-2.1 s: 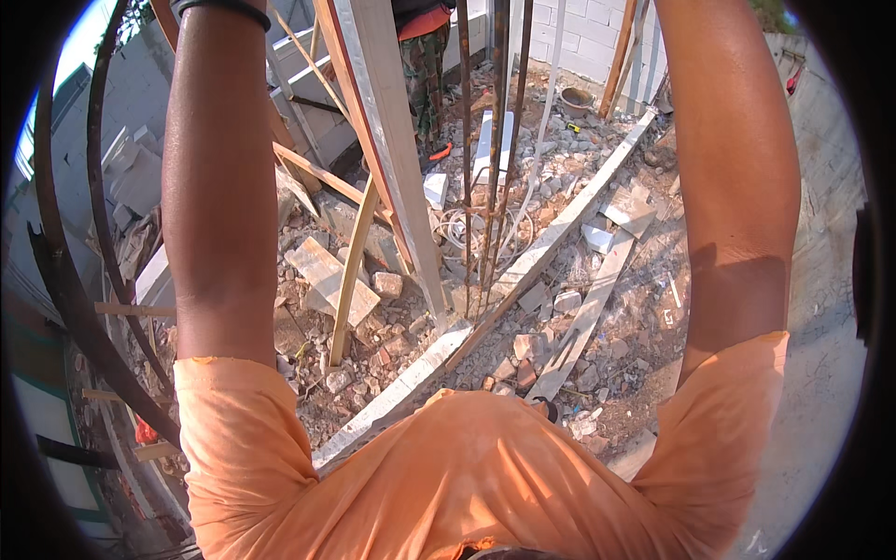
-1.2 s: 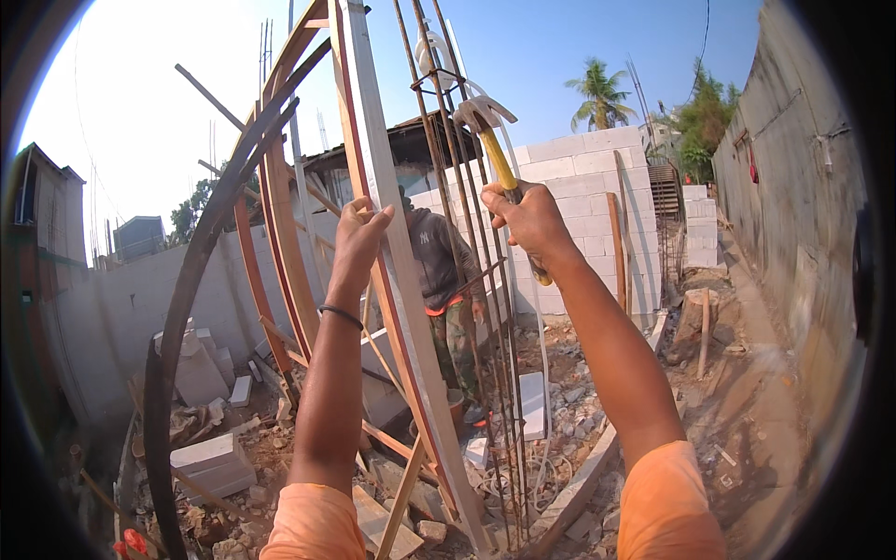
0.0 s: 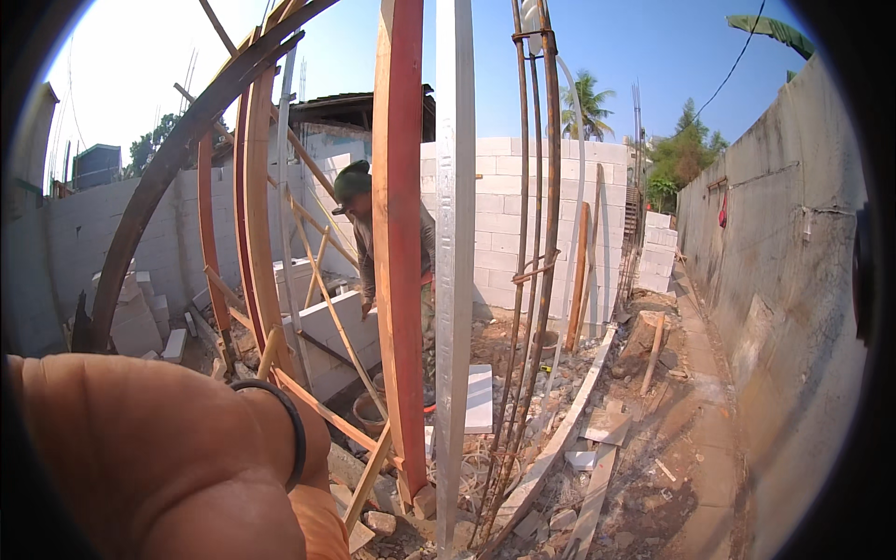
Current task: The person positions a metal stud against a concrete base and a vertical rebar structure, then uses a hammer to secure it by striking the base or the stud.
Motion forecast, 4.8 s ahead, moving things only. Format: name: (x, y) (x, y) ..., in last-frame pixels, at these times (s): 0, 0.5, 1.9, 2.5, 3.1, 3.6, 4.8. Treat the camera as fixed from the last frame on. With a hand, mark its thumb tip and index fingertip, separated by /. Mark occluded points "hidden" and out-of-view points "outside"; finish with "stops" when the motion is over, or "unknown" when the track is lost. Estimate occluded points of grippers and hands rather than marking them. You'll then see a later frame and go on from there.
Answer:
claw hammer with yellow and black handle: hidden hidden hidden (670, 524) (618, 480) (584, 455) (538, 476)
left hand: (334, 556)/(121, 490) (316, 525)/(299, 452) (735, 452)/(732, 451) (706, 357)/(701, 342) (569, 386)/(559, 385) (558, 523)/(558, 528) (630, 483)/(624, 501)
right hand: (575, 541)/(578, 540) outside outside (670, 530)/(671, 532) (628, 484)/(625, 485) (602, 451)/(598, 453) (552, 465)/(542, 464)

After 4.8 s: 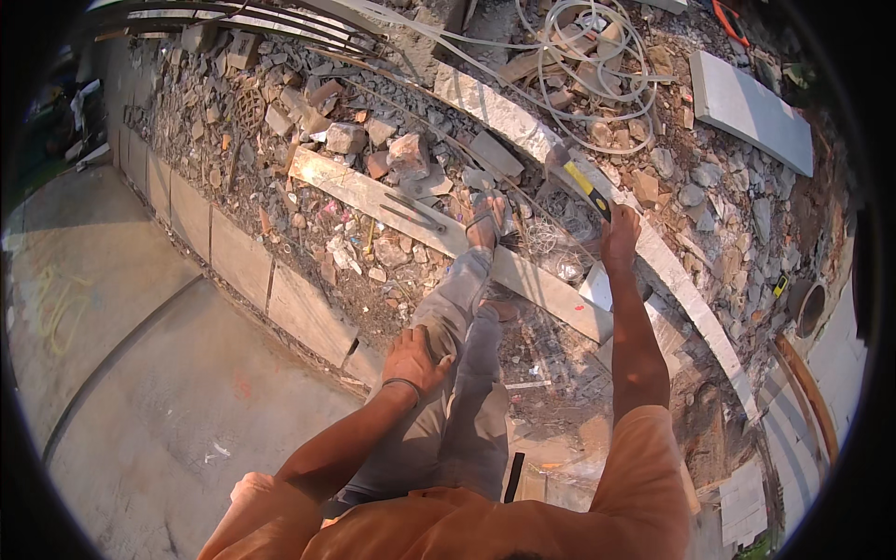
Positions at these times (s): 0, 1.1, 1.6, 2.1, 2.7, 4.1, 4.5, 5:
left hand: (448, 359)/(419, 332) (407, 341)/(404, 336) (367, 365)/(370, 366) (511, 289)/(502, 292) (562, 369)/(557, 364) (635, 467)/(628, 456) (681, 494)/(667, 489) (722, 442)/(713, 438)
right hand: (605, 223)/(611, 200) (515, 148)/(532, 118) (558, 400)/(558, 402) (509, 452)/(506, 447) (500, 483)/(502, 478) (690, 448)/(687, 445) (734, 416)/(731, 413) (737, 396)/(732, 391)

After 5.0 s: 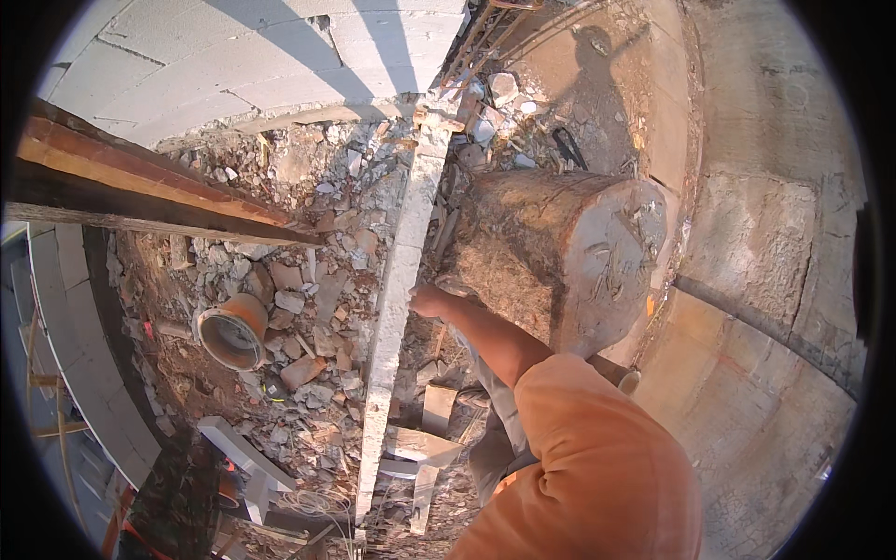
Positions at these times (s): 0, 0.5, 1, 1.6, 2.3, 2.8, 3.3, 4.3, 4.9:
short wooden stick: hidden hidden hidden (452, 223) outside outside outside outside outside
left hand: (423, 493)/(427, 491) (400, 476)/(397, 473) (412, 347)/(376, 338) (426, 338)/(402, 323) outside outside outside outside outside
right hand: (415, 301)/(418, 298) (461, 217)/(459, 215) (481, 126)/(477, 130) (476, 271)/(467, 268) (458, 538)/(455, 530) outside/(468, 550) outside outside outside

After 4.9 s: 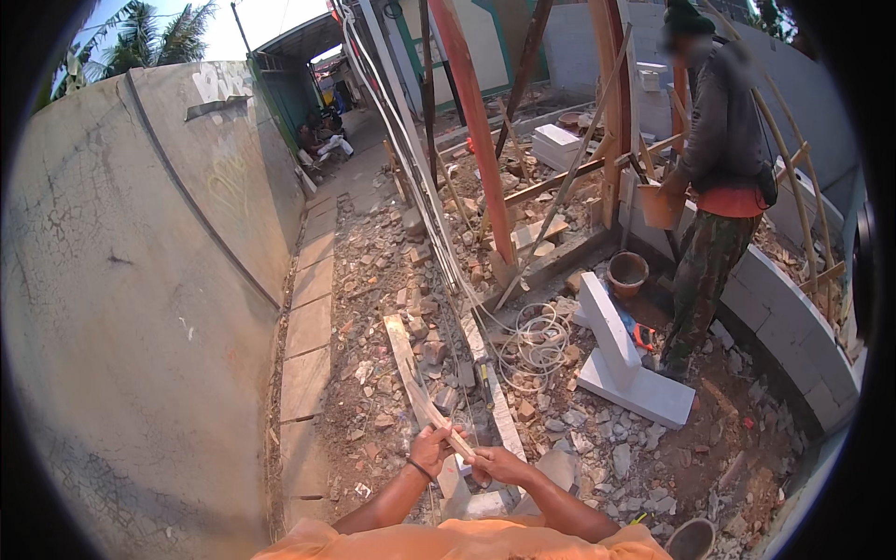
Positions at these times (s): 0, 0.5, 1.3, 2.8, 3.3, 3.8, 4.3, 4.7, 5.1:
short wooden stick: (448, 431) (486, 374) (352, 427) (417, 358) (355, 310) (346, 349) stops
long thin rusty metal rod: hidden hidden hidden hidden (466, 379) (466, 379) (466, 379) (466, 379) (449, 361)
left hand: (445, 426)/(448, 425) (506, 374)/(497, 378) (356, 425)/(359, 429) (268, 211)/(263, 200) (342, 314)/(347, 313) (353, 349)/(353, 356) (352, 348)/(351, 356) stops
right hand: (468, 459)/(473, 471) (530, 394)/(531, 405) (353, 443)/(361, 449) (433, 362)/(432, 368) (369, 305)/(368, 312) (436, 378)/(439, 380) (452, 382)/(456, 385) (444, 381)/(442, 382) (445, 368)/(440, 370)

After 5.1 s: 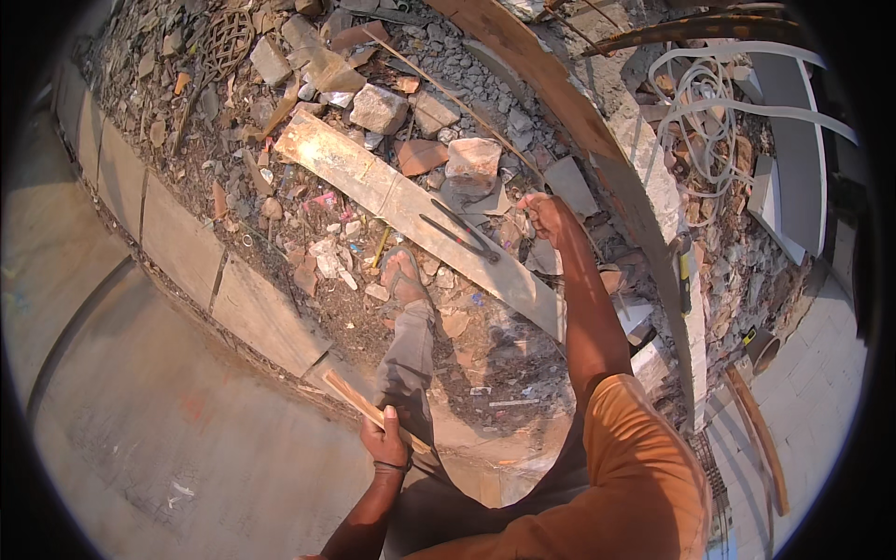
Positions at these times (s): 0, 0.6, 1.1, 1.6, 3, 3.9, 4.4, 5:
short wooden stick: (374, 412) (476, 159) (478, 153) (515, 146) outside outside (790, 499) hidden
long thin rusty metal rod: (521, 160) (528, 154) (517, 180) (520, 164) hidden hidden hidden hidden
short piece of tie wire: hidden hidden hidden (543, 175) outside outside (783, 487) (816, 409)
left hand: (390, 410)/(392, 410) (506, 189)/(495, 189) (518, 162)/(509, 160) (541, 170)/(532, 169) outside outside (792, 491)/(784, 488) unknown
right hand: (536, 195)/(527, 204) (572, 253)/(559, 262) (549, 275)/(543, 275) (547, 179)/(544, 171) outside outside/(551, 559) (777, 490)/(774, 483) (829, 404)/(827, 399)

